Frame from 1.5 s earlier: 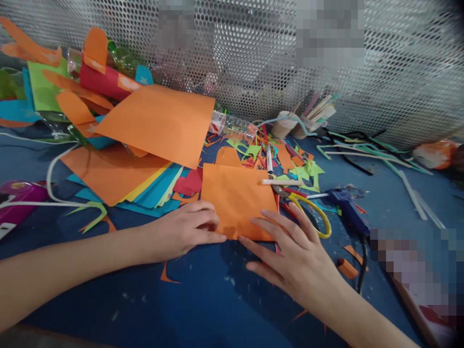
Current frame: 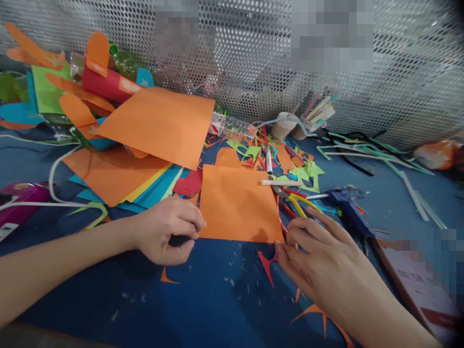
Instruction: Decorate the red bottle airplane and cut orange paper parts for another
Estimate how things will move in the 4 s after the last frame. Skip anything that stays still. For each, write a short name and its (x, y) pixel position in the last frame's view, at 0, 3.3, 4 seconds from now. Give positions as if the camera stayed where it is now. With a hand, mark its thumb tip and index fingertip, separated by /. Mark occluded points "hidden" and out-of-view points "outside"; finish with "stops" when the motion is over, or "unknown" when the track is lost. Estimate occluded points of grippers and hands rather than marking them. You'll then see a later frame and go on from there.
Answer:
orange paper sheet: (239, 203) (236, 156) (211, 129)
red and yellow scissors: (292, 202) (293, 203) (324, 204)
left hand: (192, 240)/(199, 248) (248, 188)/(243, 174) (235, 160)/(231, 143)
right hand: (281, 242)/(288, 260) (296, 202)/(299, 204) (323, 203)/(302, 218)

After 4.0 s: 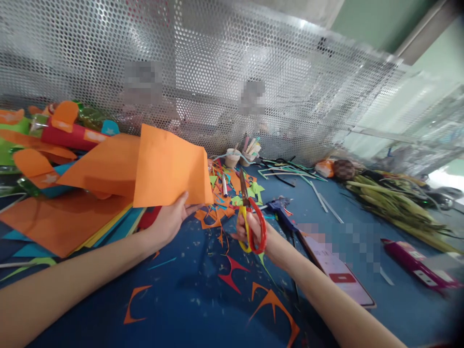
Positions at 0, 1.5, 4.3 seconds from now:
orange paper sheet: (171, 169) (178, 164) (189, 169)
red and yellow scissors: (249, 213) (243, 229) (248, 226)
left hand: (192, 190)/(190, 177) (214, 186)/(217, 184) (219, 193)/(225, 193)
right hand: (247, 212)/(242, 227) (248, 229)/(221, 239) (246, 228)/(242, 245)

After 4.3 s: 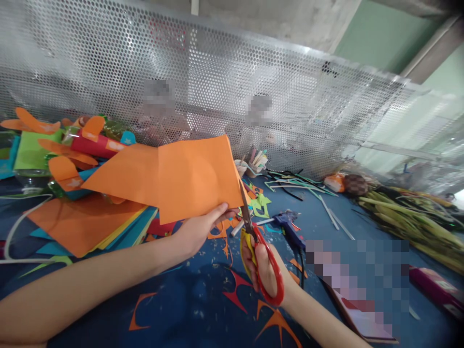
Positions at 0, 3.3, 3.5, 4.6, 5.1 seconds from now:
orange paper sheet: (199, 179) hidden hidden (203, 205) (192, 238)
red and yellow scissors: (254, 238) (255, 239) (255, 237) (260, 245) (257, 256)
right hand: (252, 240)/(247, 258) (254, 236)/(248, 253) (253, 234)/(248, 252) (266, 254)/(248, 265) (254, 257)/(238, 276)

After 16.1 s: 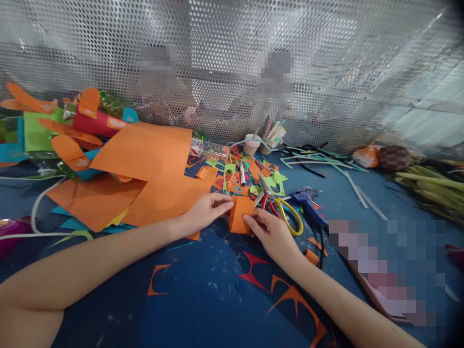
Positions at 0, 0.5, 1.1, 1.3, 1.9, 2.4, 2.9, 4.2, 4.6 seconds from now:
orange paper strip: (241, 216) (240, 218) (243, 221) (248, 216) (247, 209) (245, 203) (246, 203) (238, 197) (236, 204)
left hand: (238, 205)/(240, 206) (240, 213)/(239, 214) (241, 219)/(237, 219) (247, 235)/(247, 227) (241, 222)/(233, 222) (242, 220)/(232, 219) (242, 225)/(244, 219) (241, 214)/(244, 208) (238, 206)/(239, 201)
right hand: (245, 216)/(248, 225) (246, 216)/(251, 217) (253, 210)/(252, 214) (259, 206)/(258, 210) (257, 206)/(258, 206) (240, 221)/(247, 227) (244, 223)/(252, 231) (251, 212)/(251, 218) (247, 214)/(250, 219)

